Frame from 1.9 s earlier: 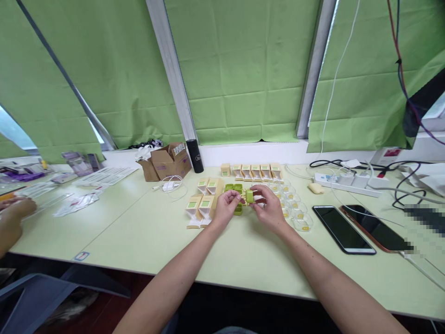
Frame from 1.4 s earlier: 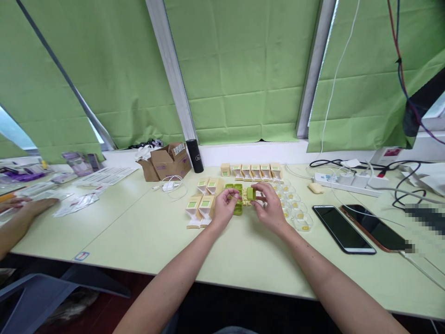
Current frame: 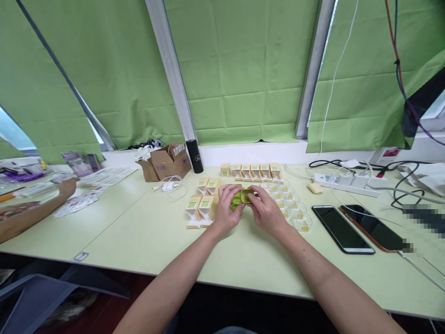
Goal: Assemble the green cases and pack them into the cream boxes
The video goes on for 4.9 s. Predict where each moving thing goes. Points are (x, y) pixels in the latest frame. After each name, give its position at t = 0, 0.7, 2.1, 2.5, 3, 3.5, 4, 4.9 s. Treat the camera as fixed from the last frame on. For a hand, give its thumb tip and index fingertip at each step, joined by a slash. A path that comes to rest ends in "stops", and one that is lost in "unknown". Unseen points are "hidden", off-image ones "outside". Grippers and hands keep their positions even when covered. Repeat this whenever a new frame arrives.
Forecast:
green plastic case: (246, 196) (246, 195) (250, 193) (250, 198) (249, 197) (239, 189) (237, 191) (237, 193)
white rounded insert: hidden hidden hidden hidden hidden hidden (267, 204) (257, 201)
left hand: (246, 202)/(245, 190) (245, 202)/(244, 189) (245, 202)/(247, 189) (247, 204)/(248, 190) (249, 203)/(248, 191) (240, 195)/(239, 189) (239, 198)/(239, 190) (242, 202)/(238, 187)
right hand: (251, 203)/(241, 196) (250, 202)/(243, 198) (257, 186)/(254, 195) (256, 187)/(254, 201) (256, 186)/(256, 201) (267, 205)/(267, 205) (271, 207)/(269, 206) (255, 205)/(256, 200)

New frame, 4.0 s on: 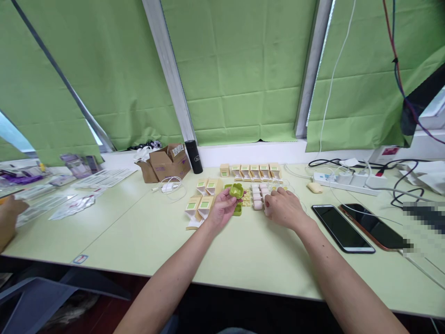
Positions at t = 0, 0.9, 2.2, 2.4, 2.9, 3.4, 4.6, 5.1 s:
green plastic case: (236, 191) (237, 193) (238, 192) (238, 192) (241, 195) stops
white rounded insert: (267, 204) (256, 201) (255, 194) (256, 193) (253, 193) (250, 195) stops
left hand: (238, 199)/(238, 190) (242, 202)/(237, 187) (243, 203)/(238, 188) (243, 203)/(238, 188) (244, 206)/(242, 189) (247, 205)/(243, 189) stops
right hand: (271, 207)/(269, 206) (255, 205)/(256, 200) (250, 199)/(253, 190) (252, 198)/(253, 190) (253, 194)/(250, 193) (249, 197)/(250, 193) (248, 194)/(247, 202) (247, 193)/(244, 198)

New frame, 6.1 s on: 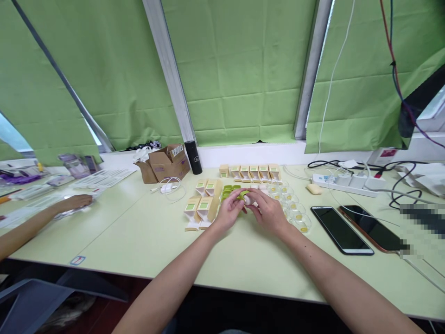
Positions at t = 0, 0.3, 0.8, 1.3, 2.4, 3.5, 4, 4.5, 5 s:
white rounded insert: (247, 199) (247, 200) (246, 201) (246, 201) (248, 202) (249, 199) (254, 193) hidden hidden
right hand: (251, 203)/(245, 195) (250, 204)/(245, 195) (250, 205)/(244, 196) (251, 205)/(244, 195) (250, 206)/(245, 194) (250, 205)/(253, 191) (255, 194)/(256, 192) (255, 195)/(253, 199) (250, 204)/(251, 204)

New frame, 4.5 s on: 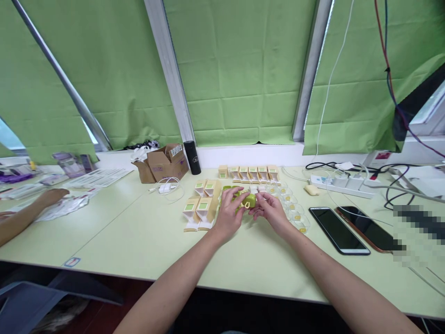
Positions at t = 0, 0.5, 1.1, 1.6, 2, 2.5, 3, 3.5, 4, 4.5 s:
green plastic case: (249, 200) (245, 196) (245, 197) (236, 191) (235, 189) (235, 190) (234, 188) (228, 187) (230, 188) (232, 188)
white rounded insert: hidden hidden (251, 198) (241, 192) (239, 191) (239, 191) (238, 190) (233, 188) (235, 189) (236, 190)
clear plastic cover with yellow label: (300, 227) (300, 227) (300, 227) (299, 225) (299, 224) (253, 220) (250, 219) (250, 191) (251, 196) (246, 203)
left hand: (243, 205)/(251, 193) (246, 201)/(245, 190) (246, 197)/(247, 200) (235, 190)/(238, 196) (233, 189)/(236, 194) (233, 190)/(235, 196) (232, 189)/(235, 194) (226, 186)/(229, 193) (229, 188)/(231, 194) (230, 188)/(233, 196)
right hand: (255, 195)/(253, 199) (250, 204)/(251, 204) (248, 205)/(253, 204) (273, 209)/(271, 210) (308, 229)/(307, 232) (262, 223)/(259, 226) (256, 227)/(250, 211) (254, 195)/(250, 186) (254, 198)/(255, 188) (240, 209)/(248, 193)

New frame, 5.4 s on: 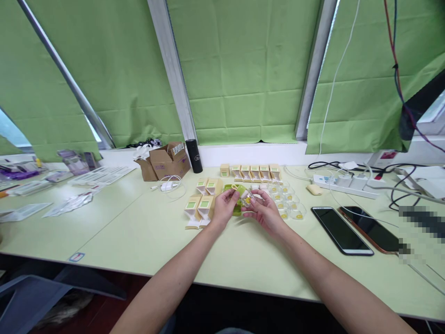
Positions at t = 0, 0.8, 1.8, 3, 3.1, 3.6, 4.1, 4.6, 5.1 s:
green plastic case: (239, 190) (243, 197) (247, 195) (252, 193) (250, 194) (248, 196) (247, 198) (252, 214) (253, 216)
clear plastic cover with yellow label: (247, 199) (248, 200) (247, 201) (254, 196) (254, 196) (250, 199) (249, 202) (253, 220) (253, 223)
left hand: (242, 192)/(240, 195) (245, 196)/(244, 194) (247, 201)/(244, 189) (248, 202)/(244, 190) (247, 202)/(244, 189) (251, 205)/(243, 186) (251, 207)/(247, 192) (254, 225)/(257, 210) (255, 229)/(258, 213)
right hand: (250, 199)/(252, 193) (247, 203)/(250, 194) (248, 201)/(250, 191) (259, 194)/(256, 189) (259, 195)/(256, 188) (249, 203)/(257, 187) (257, 196)/(261, 186) (265, 191)/(266, 187) (263, 192)/(263, 189)

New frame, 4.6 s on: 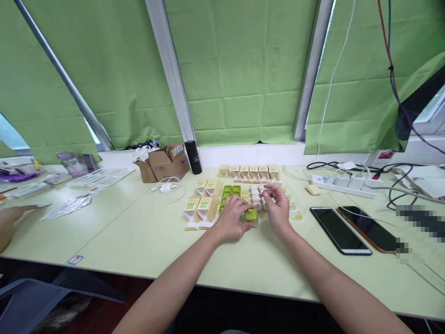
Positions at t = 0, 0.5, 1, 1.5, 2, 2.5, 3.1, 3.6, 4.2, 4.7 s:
cream cardboard box: (234, 173) (234, 173) (234, 173) (234, 173) (235, 170) (235, 168) (245, 164) (265, 179) (261, 183) (251, 193)
left hand: (254, 226)/(256, 210) (254, 229)/(258, 214) (239, 194)/(243, 189) (237, 184)/(238, 187) (241, 180)/(238, 184) (236, 175)/(237, 175) (239, 198)/(244, 182) (240, 227)/(252, 215) (248, 195)/(245, 178) (234, 198)/(239, 193)
right hand: (263, 192)/(265, 188) (262, 192)/(262, 189) (263, 192)/(262, 189) (262, 192)/(260, 190) (262, 192)/(260, 190) (262, 192)/(259, 190) (258, 188)/(259, 187) (262, 185)/(260, 181) (255, 195)/(258, 183) (262, 196)/(262, 181)

